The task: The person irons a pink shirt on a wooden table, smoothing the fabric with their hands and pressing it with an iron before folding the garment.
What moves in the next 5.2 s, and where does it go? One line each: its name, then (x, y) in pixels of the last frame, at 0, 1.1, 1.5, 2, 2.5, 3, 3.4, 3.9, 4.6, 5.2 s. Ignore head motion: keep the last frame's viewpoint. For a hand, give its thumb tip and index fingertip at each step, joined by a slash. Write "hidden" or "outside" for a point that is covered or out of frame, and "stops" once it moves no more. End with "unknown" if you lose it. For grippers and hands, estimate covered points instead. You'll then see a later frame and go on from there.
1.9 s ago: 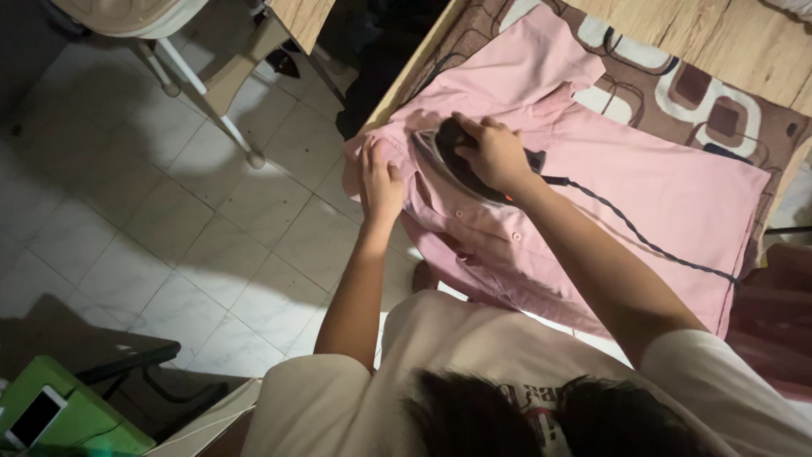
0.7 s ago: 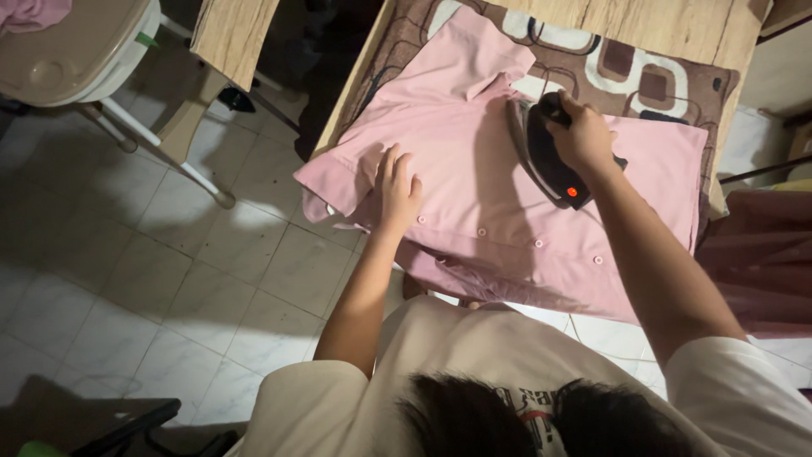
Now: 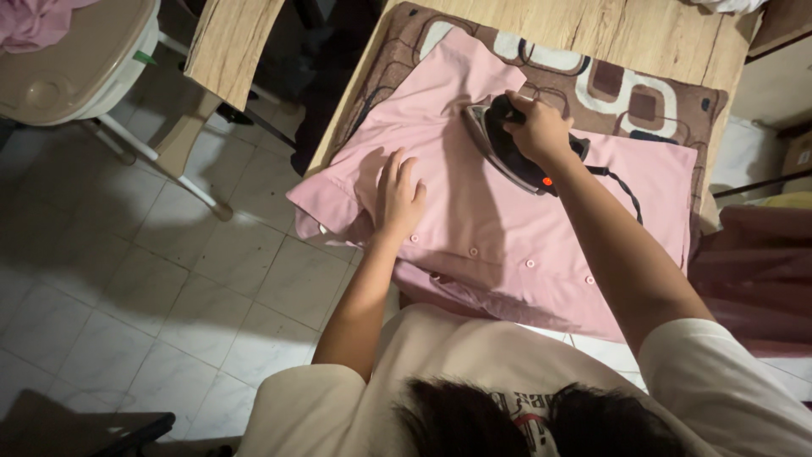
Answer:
black clothes iron: (518, 147) (522, 124) (586, 160) (558, 130) (564, 142) (515, 130) (467, 129) (435, 126) (435, 128) (466, 138)
left hand: (422, 184)/(414, 160) (424, 180)/(415, 157) (444, 182)/(437, 158) (444, 184)/(435, 158) (444, 186)/(433, 160) (429, 183)/(413, 159) (409, 187)/(393, 164) (389, 185)/(371, 163) (387, 185)/(368, 165) (384, 198)/(372, 177)
right hand: (507, 128)/(507, 91) (515, 112)/(511, 77) (582, 147)/(582, 110) (548, 118)/(541, 81) (561, 136)/(552, 98) (507, 127)/(493, 93) (457, 127)/(437, 94) (419, 118)/(400, 82) (426, 118)/(406, 84) (459, 131)/(440, 99)

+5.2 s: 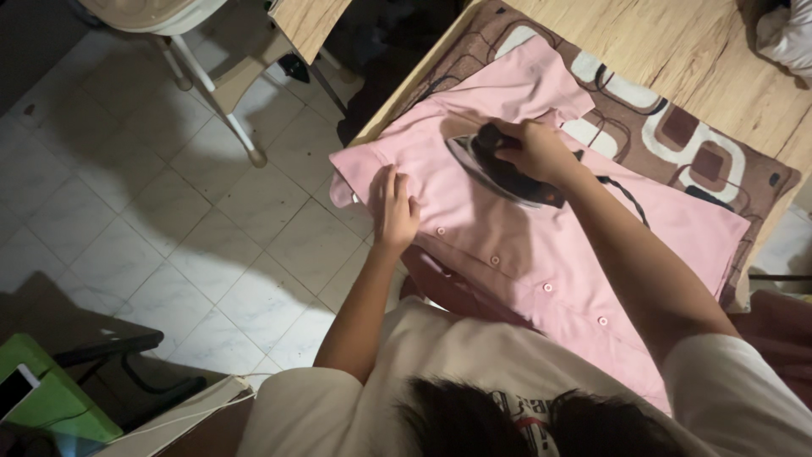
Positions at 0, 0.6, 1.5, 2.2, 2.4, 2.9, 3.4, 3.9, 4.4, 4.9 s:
black clothes iron: (507, 166) (458, 142) (497, 178) (443, 148) (452, 149) (486, 188) (438, 160) (454, 165) (455, 149) (473, 155)
left hand: (411, 200)/(406, 177) (408, 198)/(401, 175) (406, 200)/(394, 175) (403, 194)/(392, 174) (399, 196)/(378, 180) (398, 194)/(373, 172) (402, 195)/(374, 180) (405, 193)/(381, 171) (408, 196)/(386, 173) (405, 199)/(390, 174)
right hand: (502, 158)/(493, 122) (444, 126)/(442, 90) (484, 174)/(471, 137) (431, 135)/(424, 100) (441, 140)/(429, 102) (478, 181)/(467, 141) (422, 146)/(417, 112) (436, 152)/(428, 117) (437, 130)/(437, 96) (462, 131)/(469, 96)

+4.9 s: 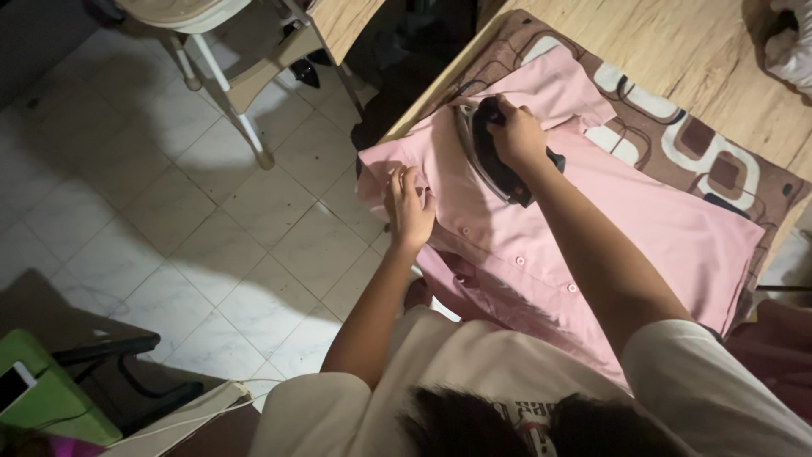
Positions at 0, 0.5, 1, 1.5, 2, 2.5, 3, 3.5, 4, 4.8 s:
black clothes iron: (500, 152) (530, 183) (492, 161) (483, 156) (532, 203) (593, 233) (590, 215) (583, 215) (578, 235) (628, 287)
left hand: (430, 193)/(417, 168) (429, 199)/(419, 172) (422, 198)/(415, 170) (421, 197)/(415, 170) (447, 205)/(451, 177) (491, 228)/(490, 190) (497, 236)/(497, 195) (498, 234)/(495, 193) (505, 239)/(502, 197) (528, 257)/(537, 212)
right hand: (491, 128)/(499, 93) (526, 168)/(526, 129) (484, 146)/(483, 108) (478, 140)/(478, 103) (529, 183)/(543, 149) (594, 211)/(618, 182) (585, 204)/(590, 168) (582, 200)/(597, 167) (580, 211)/(606, 184) (636, 263)/(669, 242)

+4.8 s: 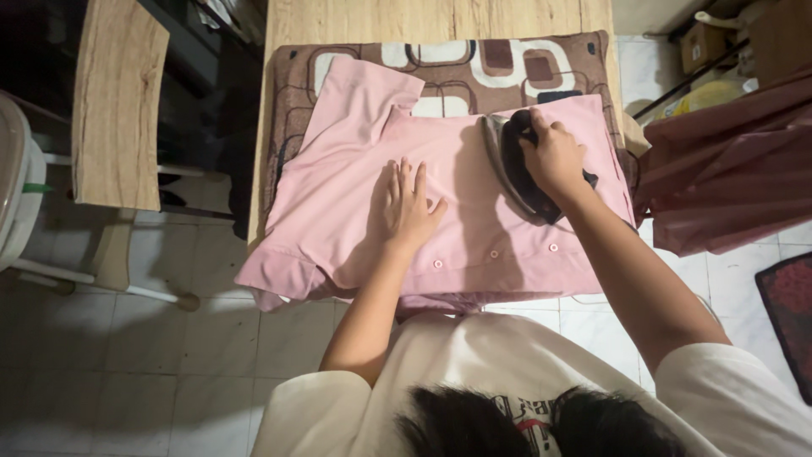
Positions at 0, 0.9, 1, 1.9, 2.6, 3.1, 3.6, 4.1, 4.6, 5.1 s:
black clothes iron: (532, 166) (593, 165) (599, 170) (630, 247) (710, 124) outside (579, 3) (555, 4) outside outside
left hand: (443, 203)/(421, 163) (461, 205)/(440, 166) (463, 204)/(442, 165) (465, 203)/(449, 160) (474, 185)/(456, 141) (466, 149)/(440, 111) (466, 156)/(440, 119) (457, 159)/(433, 121) (406, 187)/(393, 163) (326, 229)/(318, 212)
right hand: (522, 143)/(533, 108) (602, 139)/(624, 108) (611, 141)/(632, 112) (648, 238)/(660, 207) (749, 129)/(763, 104) outside outside (579, 13)/outside (599, 149)/(620, 133) (590, 239)/(630, 233)

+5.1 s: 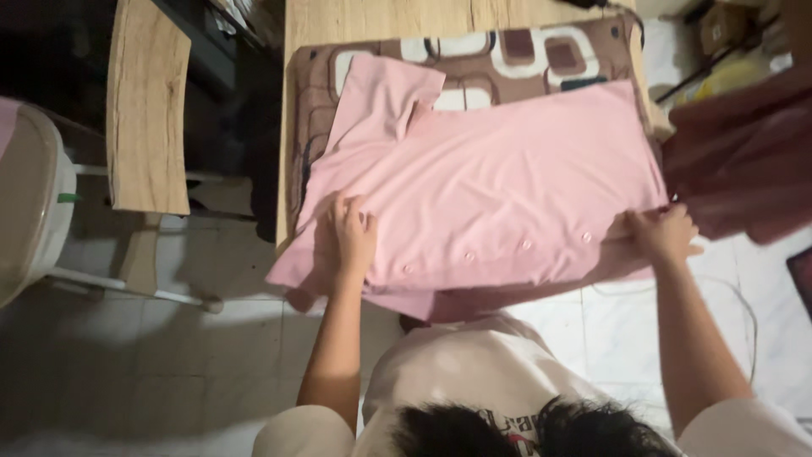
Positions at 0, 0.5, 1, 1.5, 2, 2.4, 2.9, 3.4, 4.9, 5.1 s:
pink button-up shirt: (480, 193) (470, 194) (472, 218) (499, 216) (486, 192) (473, 188) (462, 181) (472, 161) (442, 143) (440, 148)
left hand: (371, 214)/(363, 196) (319, 219)/(296, 200) (323, 266)/(308, 247) (278, 142)/(260, 118) (334, 155)/(323, 134) (334, 127)/(320, 127) (357, 92)/(339, 61) (342, 60)/(343, 56) (369, 210)/(350, 190) (343, 241)/(312, 227)
right hand: (629, 222)/(671, 214) (628, 211)/(658, 196) (623, 252)/(624, 255) (733, 146)/(720, 121) (633, 155)/(629, 149) (610, 112)/(619, 114) (538, 95)/(541, 35) (565, 27)/(566, 23) (579, 194)/(607, 166) (579, 219)/(609, 198)

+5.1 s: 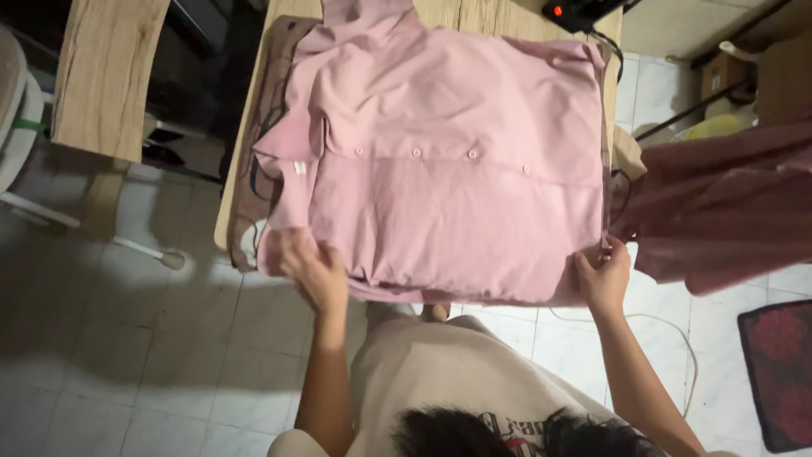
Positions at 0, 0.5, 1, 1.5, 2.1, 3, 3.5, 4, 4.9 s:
pink button-up shirt: (444, 163) (445, 165) (437, 211) (440, 196) (445, 184) (443, 189) (441, 193) (439, 193) (454, 198)
left hand: (332, 247)/(302, 230) (300, 260)/(264, 259) (305, 273)/(304, 242) (289, 269)/(300, 256) (285, 251)/(263, 258) (324, 251)/(315, 227) (351, 251)/(345, 226) (357, 218)/(329, 192) (492, 200)/(487, 159)
right hand: (576, 253)/(609, 237) (594, 286)/(607, 286) (620, 302)/(605, 274) (595, 295)/(591, 280) (614, 296)/(624, 294) (545, 265)/(567, 247) (519, 267)/(534, 236) (580, 246)/(608, 218) (633, 114)/(646, 92)

